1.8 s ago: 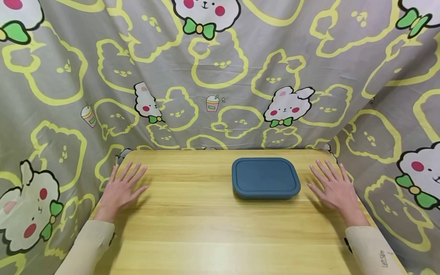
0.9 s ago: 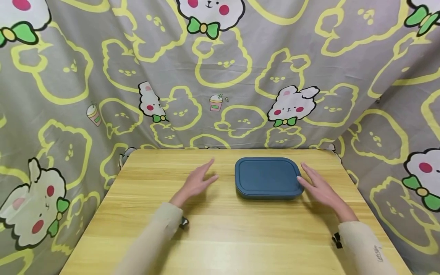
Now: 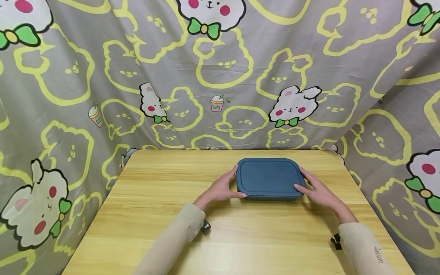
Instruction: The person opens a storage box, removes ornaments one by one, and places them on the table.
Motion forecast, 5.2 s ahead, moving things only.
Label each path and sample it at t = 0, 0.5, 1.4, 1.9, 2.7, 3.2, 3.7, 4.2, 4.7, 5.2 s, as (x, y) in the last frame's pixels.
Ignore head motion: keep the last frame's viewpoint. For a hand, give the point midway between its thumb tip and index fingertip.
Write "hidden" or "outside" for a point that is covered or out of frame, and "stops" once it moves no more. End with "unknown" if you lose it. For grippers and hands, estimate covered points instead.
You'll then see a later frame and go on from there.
blue storage box lid: (270, 177) (271, 176) (272, 176) (274, 187) (278, 211) (278, 224) (277, 228) stops
left hand: (243, 180) (243, 179) (240, 175) (240, 182) (242, 201) (241, 213) (241, 218) stops
right hand: (299, 176) (301, 174) (306, 174) (309, 180) (309, 197) (309, 209) (308, 215) (305, 217) stops

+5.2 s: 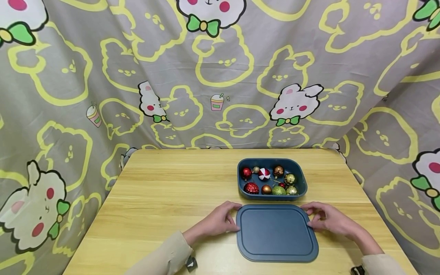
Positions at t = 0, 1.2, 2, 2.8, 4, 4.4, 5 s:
shiny red ball ornament: (247, 173) (247, 173) (247, 175) (248, 173) (244, 166) (235, 165) (223, 168)
left hand: (242, 219) (248, 172) (251, 175) (252, 172) (248, 166) (239, 166) (226, 167)
right hand: (306, 218) (303, 170) stops

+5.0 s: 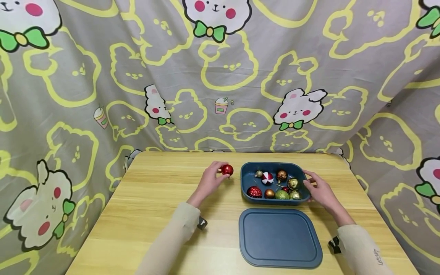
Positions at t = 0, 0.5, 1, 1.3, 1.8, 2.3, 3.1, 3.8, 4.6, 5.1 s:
shiny red ball ornament: (227, 170) (221, 172) (220, 175) stops
left hand: (229, 170) (223, 172) (222, 176) (222, 178) (223, 177) (223, 176) (246, 176) (260, 187) (261, 193) (263, 194)

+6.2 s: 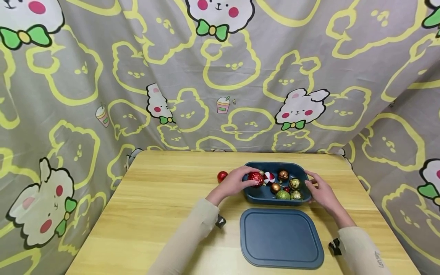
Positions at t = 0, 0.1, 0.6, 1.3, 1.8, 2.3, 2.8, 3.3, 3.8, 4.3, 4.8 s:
large red patterned ball ornament: (255, 179) (253, 177) (235, 172) (215, 170) (209, 170) (207, 174) (208, 176) (211, 177) (214, 178) (222, 186) (222, 186)
left hand: (260, 178) (258, 176) (238, 170) (216, 167) (209, 168) (208, 172) (209, 174) (211, 174) (212, 175) (215, 168) (240, 167)

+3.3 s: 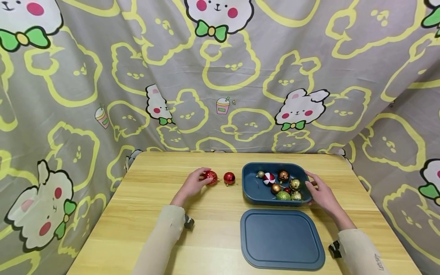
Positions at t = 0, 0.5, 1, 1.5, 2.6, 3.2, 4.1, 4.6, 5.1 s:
large red patterned ball ornament: (210, 178) (213, 180) (223, 187) stops
red and white striped ornament: (269, 179) (269, 179) (269, 179) (269, 179) (269, 178) (272, 179) (272, 179) (273, 172) (260, 165)
left hand: (211, 175) (212, 176) (215, 169) (240, 168) (276, 177) (276, 181) (276, 181) (277, 174) (263, 166)

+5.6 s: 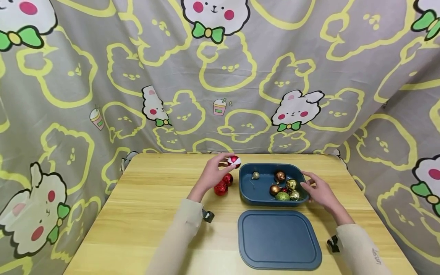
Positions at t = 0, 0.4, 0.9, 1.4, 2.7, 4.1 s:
red and white striped ornament: (234, 161) (216, 162) (208, 169) (206, 175) (209, 180) (211, 182)
left hand: (236, 161) (217, 162) (209, 169) (208, 175) (209, 179) (220, 168)

